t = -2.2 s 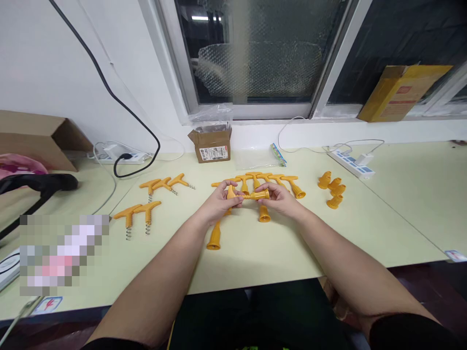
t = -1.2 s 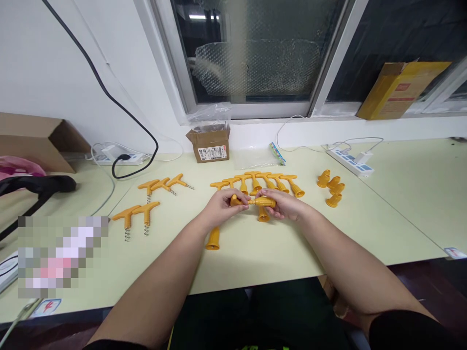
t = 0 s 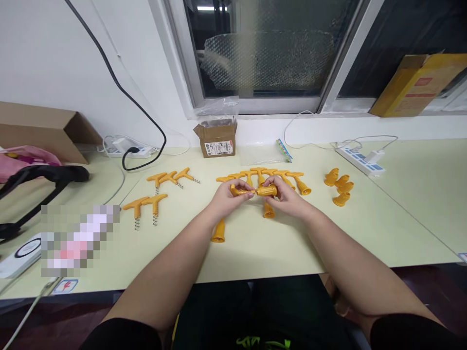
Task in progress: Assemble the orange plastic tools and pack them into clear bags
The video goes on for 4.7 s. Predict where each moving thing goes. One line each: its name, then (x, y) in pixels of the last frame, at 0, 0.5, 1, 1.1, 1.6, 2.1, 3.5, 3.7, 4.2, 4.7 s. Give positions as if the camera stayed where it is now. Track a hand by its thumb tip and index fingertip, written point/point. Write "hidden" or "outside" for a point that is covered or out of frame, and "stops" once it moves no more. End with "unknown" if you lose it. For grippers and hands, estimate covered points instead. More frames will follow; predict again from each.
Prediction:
orange corkscrew with sleeve: (255, 192) (254, 195) (252, 194) (253, 193) (254, 195) (255, 193) (259, 203) (257, 197) (258, 201) (254, 198)
left hand: (256, 196)/(251, 192) (256, 202)/(252, 195) (256, 199)/(246, 194) (255, 198)/(247, 194) (258, 202)/(251, 198) (258, 200)/(251, 195) (262, 209)/(258, 206) (260, 202)/(260, 199) (261, 207)/(259, 205) (257, 199)/(248, 198)
right hand: (264, 200)/(265, 191) (259, 202)/(264, 197) (260, 198)/(262, 193) (260, 197)/(264, 194) (261, 192)/(267, 197) (263, 192)/(266, 192) (260, 195)/(264, 205) (260, 196)/(261, 197) (259, 192)/(265, 204) (258, 200)/(260, 203)

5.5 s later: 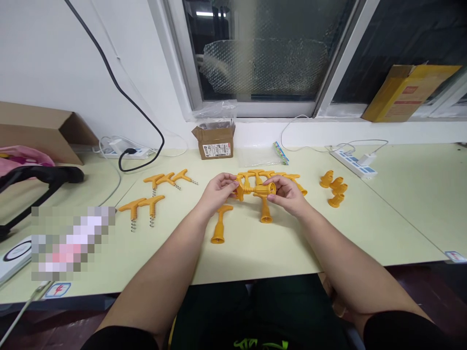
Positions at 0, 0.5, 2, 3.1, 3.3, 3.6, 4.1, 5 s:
orange corkscrew with sleeve: (255, 192) (244, 216) (240, 217) stops
orange T-handle corkscrew: (152, 204) (152, 204) (149, 207) (183, 218) (183, 218) (179, 206) (234, 168) (239, 176)
orange plastic sleeve: (336, 200) (336, 200) (336, 200) (329, 212) (330, 212) (330, 211) (280, 169) (269, 183)
left hand: (241, 182)/(235, 180) (224, 181)/(223, 180) (156, 213)/(155, 204) (179, 214)/(176, 215) (178, 222)/(189, 211) (177, 209)/(183, 205) (239, 175)/(237, 172) (245, 186)/(236, 177)
right hand: (266, 197)/(265, 186) (247, 233)/(237, 227) (332, 204)/(331, 194) (323, 214)/(329, 209) (324, 215)/(329, 209) (324, 214)/(330, 208) (275, 177)/(272, 169) (266, 191)/(267, 183)

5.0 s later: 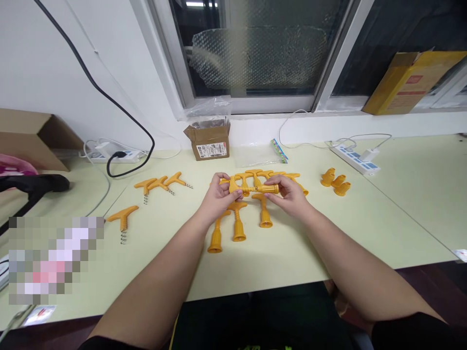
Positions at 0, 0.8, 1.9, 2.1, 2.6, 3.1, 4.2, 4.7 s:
orange T-handle corkscrew: (234, 185) (237, 194) (244, 199) (246, 202) (242, 195) (246, 202) (241, 193) (239, 195)
left hand: (243, 191)/(233, 181) (249, 201)/(244, 195) (251, 205)/(254, 198) (249, 205)/(257, 201) (249, 201)/(250, 195) (252, 205)/(256, 198) (253, 198)/(251, 195) (250, 189)/(244, 196)
right hand: (266, 194)/(266, 186) (265, 193)/(264, 193) (268, 188)/(273, 196) (268, 189)/(280, 201) (270, 193)/(271, 194) stops

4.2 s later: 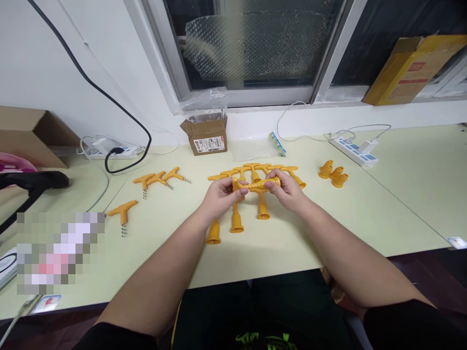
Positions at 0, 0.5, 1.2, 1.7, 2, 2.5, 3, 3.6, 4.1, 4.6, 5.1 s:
orange corkscrew with sleeve: (236, 217) (236, 217) (236, 217) (236, 217) (236, 217) (236, 217) (236, 217) (236, 217) (224, 222) (238, 214) (237, 215)
orange T-handle corkscrew: (238, 186) (235, 187) (235, 187) (247, 187) (245, 189) (244, 199) (247, 200) (248, 198) stops
orange plastic sleeve: (268, 184) (266, 184) (266, 184) (273, 180) (262, 195) (245, 220) (245, 219) (247, 211) stops
orange plastic sleeve: (324, 171) (324, 171) (324, 171) (324, 171) (324, 171) (324, 171) (324, 170) (324, 169) (321, 163) (311, 161) (307, 161)
left hand: (249, 190)/(248, 188) (246, 181)/(240, 189) (243, 181)/(242, 187) (236, 177)/(233, 177) (234, 188)/(234, 187) (231, 190)/(233, 189) (246, 228)/(254, 207) (253, 225)/(256, 203) (239, 219)/(242, 202) (237, 199)/(238, 194) (229, 209)/(224, 205)
right hand: (265, 182)/(268, 185) (262, 190)/(266, 185) (265, 187)/(261, 184) (268, 184)/(270, 177) (262, 203)/(255, 195) (256, 221)/(241, 210) (301, 171)/(304, 164) (326, 171)/(327, 167) (321, 162)/(323, 159) (311, 161)/(313, 156) (308, 157)/(310, 151)

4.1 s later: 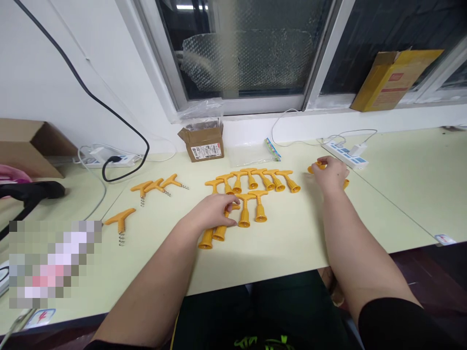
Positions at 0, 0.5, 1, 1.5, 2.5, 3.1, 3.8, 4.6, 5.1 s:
orange corkscrew with sleeve: (222, 227) (235, 218) stops
orange T-handle corkscrew: (120, 219) (120, 219) (120, 219) (121, 220) (177, 200) (216, 187) (224, 193) (227, 201) (226, 199)
orange plastic sleeve: (314, 167) (304, 165) (299, 165) (302, 168) (282, 175) (260, 182) (254, 192) (253, 200) (258, 195)
left hand: (237, 223)/(239, 206) (235, 203)/(235, 199) (227, 214)/(222, 210) (139, 220)/(124, 215) unknown
right hand: (315, 166)/(317, 163) (305, 165)/(306, 161) (302, 161)/(304, 156) (299, 162)/(304, 157) (279, 169)/(283, 168) (263, 187)/(266, 177) (254, 197)/(255, 189) (254, 204)/(255, 199) (251, 195)/(257, 197)

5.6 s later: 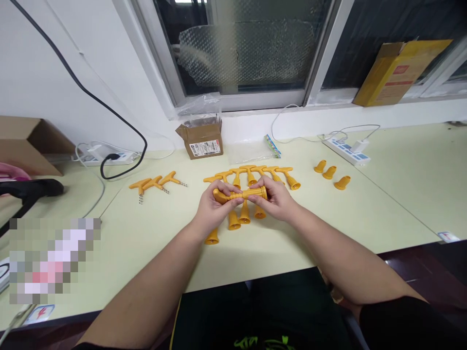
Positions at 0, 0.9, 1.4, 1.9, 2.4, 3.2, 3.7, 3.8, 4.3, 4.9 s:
orange T-handle corkscrew: (222, 196) (227, 201) (223, 195) (222, 194) (225, 202) (222, 200) (222, 198) (229, 195) (282, 197) (272, 194)
orange plastic sleeve: (256, 193) (258, 191) (257, 194) (255, 195) (254, 196) (256, 199) (254, 194) (259, 190) (299, 194) (280, 211)
left hand: (243, 200)/(227, 197) (244, 202)/(234, 202) (241, 193)/(229, 194) (241, 195)/(228, 195) (244, 206)/(231, 205) (243, 207)/(230, 202) (239, 202)/(231, 196) (235, 201)/(229, 189) (218, 186)/(215, 187) (186, 186)/(185, 183)
right hand: (248, 199)/(253, 193) (252, 191)/(258, 191) (250, 201)/(254, 193) (248, 201)/(252, 194) (247, 193)/(253, 196) (247, 208)/(251, 200) (253, 203)/(254, 194) (259, 195)/(262, 187) (289, 194)/(294, 189) (285, 219)/(276, 209)

